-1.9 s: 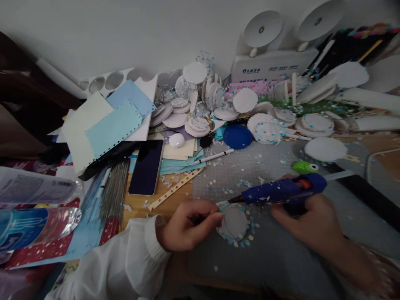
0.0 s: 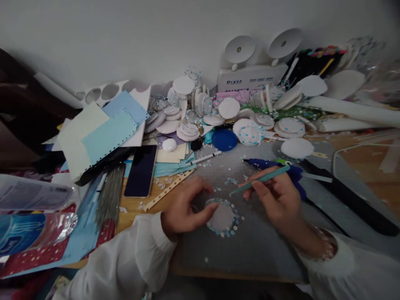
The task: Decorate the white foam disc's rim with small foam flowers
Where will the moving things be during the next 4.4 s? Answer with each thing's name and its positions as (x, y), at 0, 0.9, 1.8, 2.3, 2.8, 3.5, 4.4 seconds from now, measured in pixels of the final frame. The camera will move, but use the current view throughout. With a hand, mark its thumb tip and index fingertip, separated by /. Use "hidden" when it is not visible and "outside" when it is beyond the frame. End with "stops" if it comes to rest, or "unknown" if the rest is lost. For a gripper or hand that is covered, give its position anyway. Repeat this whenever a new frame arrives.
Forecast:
teal tweezers: (261, 179) (256, 187) (254, 190) (250, 187) (243, 186) (254, 183) (254, 183)
left hand: (215, 205)/(213, 199) (218, 208)/(218, 211) (218, 210)/(217, 212) (218, 209)/(218, 211) (218, 209)/(220, 211) (216, 208)/(218, 209) (216, 205)/(218, 206)
right hand: (252, 179)/(254, 182) (247, 189)/(249, 189) (244, 194)/(244, 193) (241, 190)/(241, 190) (239, 185)/(240, 189) (246, 186)/(247, 186) (246, 184)/(248, 183)

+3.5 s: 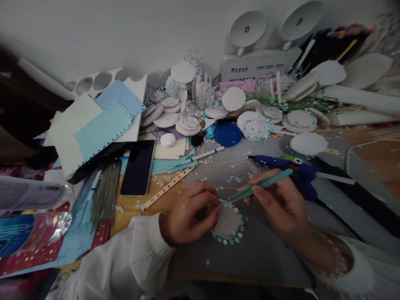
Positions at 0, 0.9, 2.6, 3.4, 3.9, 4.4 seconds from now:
teal tweezers: (262, 185) (262, 185) outside (321, 215) (269, 206) (301, 207)
left hand: (218, 210)/(220, 211) (218, 207)/(221, 208) (219, 207)/(222, 209) (217, 210)/(221, 214) (219, 207)/(222, 199) (213, 197)/(214, 198)
right hand: (253, 188)/(253, 187) (253, 186)/(255, 185) (376, 228)/outside (288, 209)/(292, 211) (249, 207)/(255, 208) (275, 205)/(284, 206)

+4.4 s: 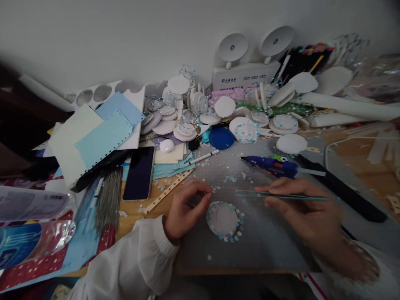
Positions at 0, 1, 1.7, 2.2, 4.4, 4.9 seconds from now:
blue hot glue gun: (273, 166) (273, 166) (273, 166) (273, 166) (274, 166) (263, 176)
teal tweezers: (284, 196) (278, 180) (255, 193) (253, 191) (202, 219) (206, 224)
left hand: (211, 194)/(212, 195) (209, 193)/(210, 195) (213, 195)/(216, 194) (216, 198)/(218, 198) (211, 200)/(204, 210) (218, 211)/(204, 218)
right hand: (264, 197)/(271, 196) (257, 183)/(265, 185) (242, 195)/(247, 196) (242, 192)/(247, 194) (279, 184)/(286, 182) (255, 186)/(267, 193)

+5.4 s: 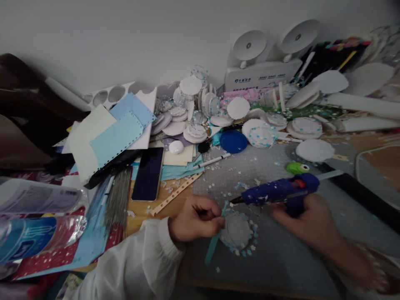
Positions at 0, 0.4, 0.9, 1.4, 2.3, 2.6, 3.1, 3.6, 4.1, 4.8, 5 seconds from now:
blue hot glue gun: (281, 190) (282, 191) (294, 184) (295, 174) (299, 176) stops
teal tweezers: (216, 235) (215, 235) (216, 234) (220, 233) (307, 224) (286, 189) (270, 198) (262, 200) (262, 199) (267, 196) (276, 190)
white foam disc with flower rim: (238, 231) (238, 231) (238, 231) (238, 231) (238, 231) (238, 231) (234, 237) (233, 236) (232, 235) (231, 233) (229, 225)
left hand: (228, 225)/(216, 227) (229, 225)/(215, 228) (230, 226)/(214, 229) (222, 208)/(216, 223) (240, 213)/(238, 227) (226, 225)/(226, 224) (226, 219)/(226, 226) (225, 221)/(224, 230) (225, 221)/(223, 230) (222, 217)/(222, 226) (220, 215)/(221, 223)
right hand: (274, 202)/(289, 216) (275, 202)/(288, 215) (281, 192)/(289, 193) (297, 195)/(309, 191) (282, 214)/(270, 217) (273, 190)/(268, 191) (263, 198)/(259, 201) (254, 200)/(252, 206) (255, 198)/(253, 201) (262, 193)/(260, 198) (270, 188)/(270, 199)

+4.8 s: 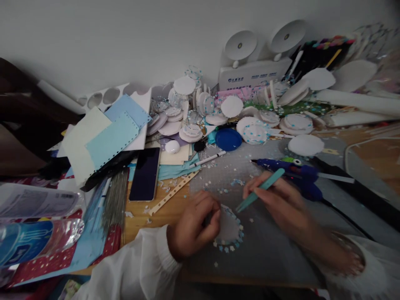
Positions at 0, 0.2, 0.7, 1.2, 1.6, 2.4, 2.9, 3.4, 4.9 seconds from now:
teal tweezers: (260, 190) (268, 184) (261, 199) (253, 204) (262, 201) (262, 199) (283, 182) hidden (357, 254)
white foam disc with flower rim: (227, 228) (225, 221) (230, 231) (231, 231) (227, 225) (231, 221) (232, 219) (235, 224) (276, 235)
left hand: (218, 213)/(218, 222) (216, 211)/(217, 219) (217, 210)/(217, 219) (221, 213)/(221, 221) (216, 207)/(217, 214) (243, 263)/(231, 203) (239, 249)/(229, 201) (237, 249)/(236, 208) (297, 270)/(271, 263)
right hand: (255, 188)/(254, 193) (262, 182)/(263, 192) (236, 205)/(236, 209) (229, 212)/(231, 212) (238, 208)/(247, 215) (239, 209)/(248, 217) (260, 182)/(257, 197) unknown

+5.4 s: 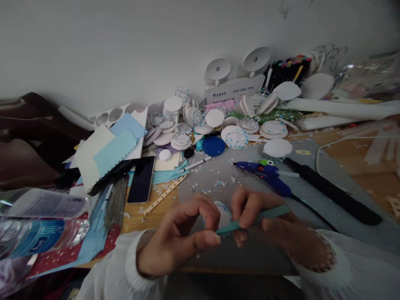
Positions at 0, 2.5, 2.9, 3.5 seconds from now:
teal tweezers: (253, 221) hidden (295, 182) (225, 188)
white foam disc with flower rim: (221, 214) (185, 210) (208, 220) (202, 215)
left hand: (223, 239)/(211, 240) (191, 224)/(183, 197) (218, 248)/(206, 207) (198, 226)/(203, 197)

